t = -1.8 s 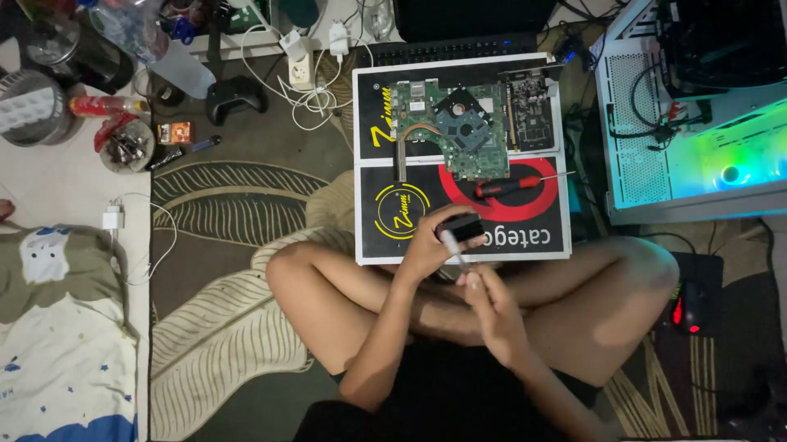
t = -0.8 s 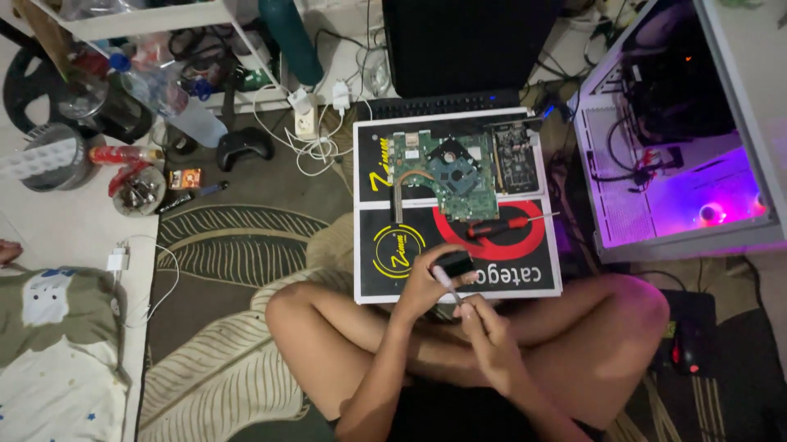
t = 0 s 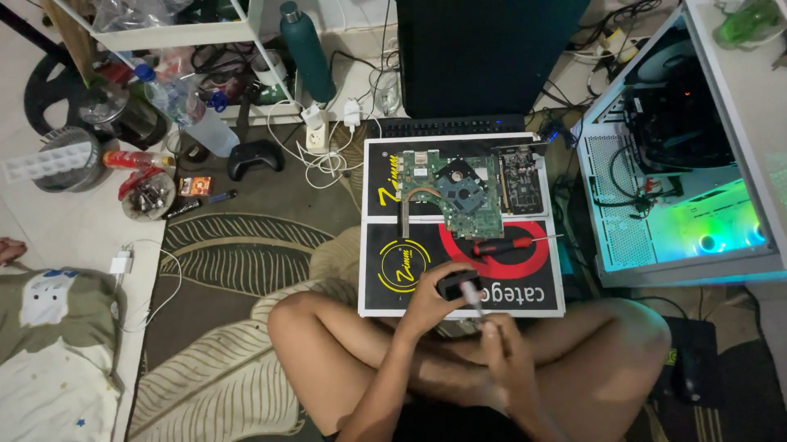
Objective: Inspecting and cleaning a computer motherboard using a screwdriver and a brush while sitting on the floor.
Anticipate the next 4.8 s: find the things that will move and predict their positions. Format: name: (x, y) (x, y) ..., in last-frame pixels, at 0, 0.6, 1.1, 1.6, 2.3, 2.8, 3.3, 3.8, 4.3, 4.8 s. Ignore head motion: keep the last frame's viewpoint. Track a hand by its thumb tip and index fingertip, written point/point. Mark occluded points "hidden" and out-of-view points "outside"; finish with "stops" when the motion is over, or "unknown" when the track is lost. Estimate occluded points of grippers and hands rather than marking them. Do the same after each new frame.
black finned heatsink: (457, 285) (455, 280) (449, 257) (448, 268) (449, 273) (455, 274) (453, 270) stops
toothbrush with white bristles: (480, 311) (519, 282) (488, 287) (488, 274) (493, 265) (476, 287) (471, 290) (494, 256) (468, 299) (477, 270)
left hand: (472, 300)/(474, 274) (476, 294)/(470, 273) (450, 259)/(455, 245) (436, 254)/(441, 246) (439, 256)/(456, 261) (450, 255)/(450, 246) (446, 251)/(445, 238) (419, 254)/(452, 236) (417, 259)/(454, 244) (422, 251)/(448, 238)
right hand: (488, 331)/(479, 329) (526, 305)/(513, 309) (500, 296)/(493, 282) (495, 281)/(498, 278) (494, 266)/(499, 270) (478, 293)/(486, 290) (467, 295)/(477, 290) (494, 259)/(507, 262) (468, 294)/(480, 298) (481, 277)/(486, 282)

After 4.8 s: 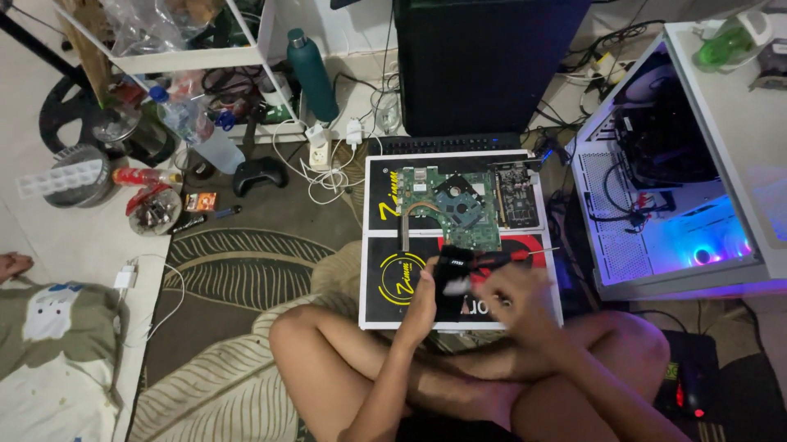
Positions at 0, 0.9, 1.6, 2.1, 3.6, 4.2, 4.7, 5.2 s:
toothbrush with white bristles: (476, 285) (484, 274) (495, 264) (483, 269) (482, 269) (487, 271) (481, 270) (492, 262)
left hand: (422, 267)/(448, 254) (418, 272)/(454, 254) (451, 261)/(442, 250) (441, 266)/(450, 269) (449, 267)/(452, 269) (446, 252)/(458, 260) (435, 247)/(439, 249) (442, 248)/(450, 246)
right hand: (480, 292)/(485, 297) (487, 274)/(496, 281) (494, 264)/(497, 268) (485, 274)/(488, 267) (484, 274)/(486, 267) (485, 268)/(488, 272) (479, 273)/(486, 276) (492, 264)/(495, 272)

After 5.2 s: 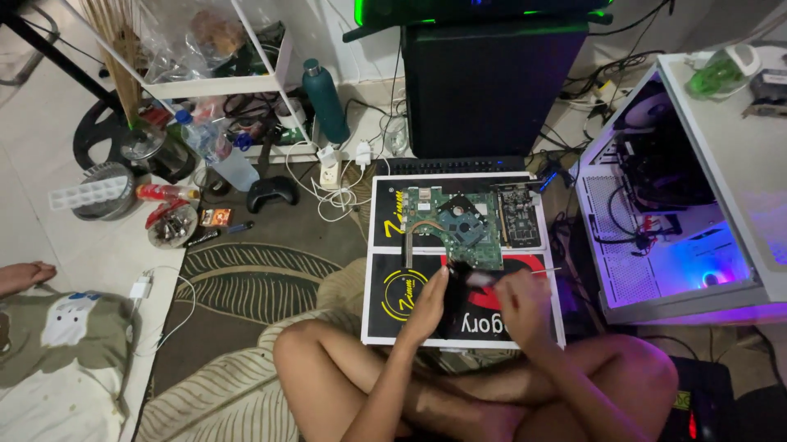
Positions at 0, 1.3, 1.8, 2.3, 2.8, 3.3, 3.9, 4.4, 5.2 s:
toothbrush with white bristles: (497, 282) (471, 307) (465, 314) (484, 288) (497, 278) (480, 295) (486, 282) stops
left hand: (446, 267)/(454, 265) (443, 274)/(453, 269) (442, 277)/(453, 272) (443, 275)/(451, 272) (446, 270)/(444, 268) (458, 278)/(460, 272) (444, 262)/(444, 270) stops
right hand: (496, 285)/(499, 293) (478, 311)/(476, 306) (474, 313)/(472, 309) (491, 295)/(487, 292) (500, 283)/(497, 279) (486, 303)/(482, 291) (489, 290)/(489, 284) (495, 290)/(489, 278) (493, 287)/(493, 287)

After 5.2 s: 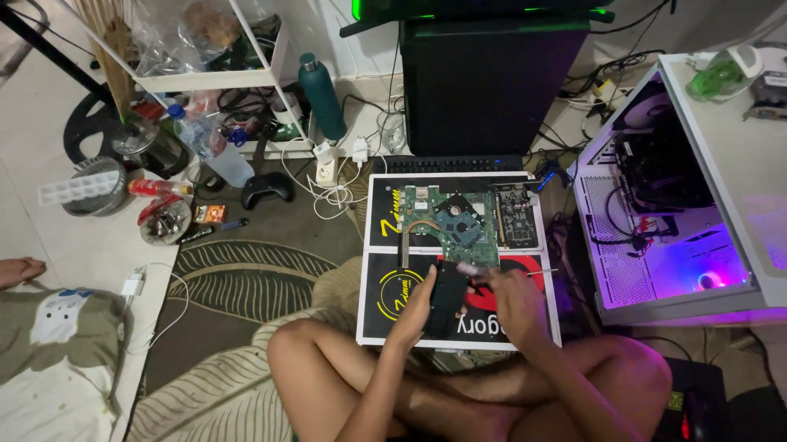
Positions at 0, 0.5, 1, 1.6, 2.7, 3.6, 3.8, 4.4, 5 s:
toothbrush with white bristles: (484, 274) (490, 269) (478, 282) (486, 279) (481, 281) (471, 298) (488, 280) (487, 272) (480, 282)
left hand: (443, 261)/(458, 271) (441, 264)/(459, 273) (436, 265)/(457, 276) (452, 278)/(461, 262) (442, 272)/(445, 255) (439, 271)/(443, 260) (444, 273)/(452, 265) (440, 268)/(451, 255) (435, 270)/(444, 257)
right hand: (492, 285)/(492, 285) (496, 280)/(492, 273) (487, 291)/(481, 282) (494, 290)/(488, 279) (495, 290)/(485, 289) (480, 303)/(474, 295) (495, 287)/(488, 277) (492, 282)/(488, 276) (487, 288)/(487, 285)

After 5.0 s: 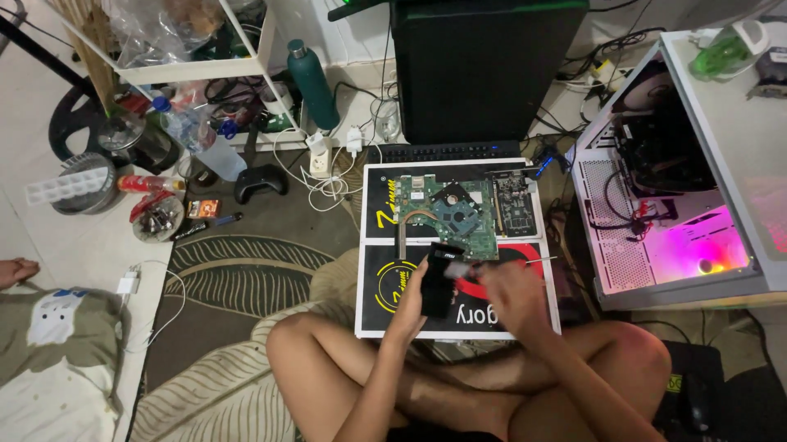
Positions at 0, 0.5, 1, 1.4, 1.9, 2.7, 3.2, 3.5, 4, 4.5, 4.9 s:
toothbrush with white bristles: (476, 273) (482, 261) (468, 281) (464, 288) (480, 270) (467, 289) (464, 295) (472, 283) (464, 292) (455, 316) (476, 278)
left hand: (430, 262)/(439, 248) (431, 262)/(440, 248) (432, 267)/(442, 251) (437, 266)/(446, 260) (437, 267)/(451, 266) (425, 265)/(440, 260) stops
right hand: (483, 278)/(482, 275) (489, 273)/(487, 270) (479, 288)/(475, 279) (474, 291)/(468, 284) (485, 277)/(482, 270) (480, 292)/(473, 288) (473, 294)/(470, 290) (484, 288)/(478, 283) (473, 296)/(472, 289) (469, 311)/(458, 309) (481, 287)/(477, 276)

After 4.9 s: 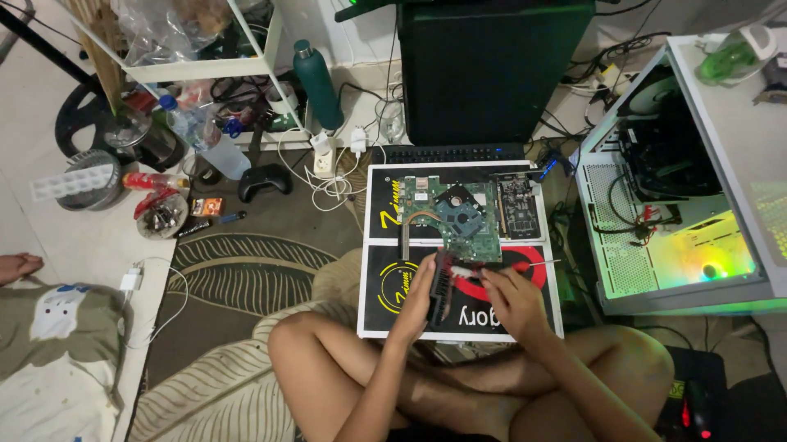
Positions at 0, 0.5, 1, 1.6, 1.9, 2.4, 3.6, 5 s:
toothbrush with white bristles: (480, 275) (466, 295) (453, 318) (457, 307) (510, 252) (475, 281) (475, 298) (490, 274)
left hand: (429, 263)/(445, 255) (425, 262)/(442, 255) (428, 263)/(444, 258) (428, 263)/(443, 255) (437, 269)/(445, 258) (432, 265)/(455, 272) (433, 264)/(460, 278) (434, 266)/(436, 261)
right hand: (484, 284)/(480, 273) (479, 301)/(467, 294) (469, 323)/(454, 312) (472, 316)/(461, 307) (517, 266)/(515, 257) (488, 299)/(481, 288) (480, 297)/(492, 302) (491, 275)/(511, 281)

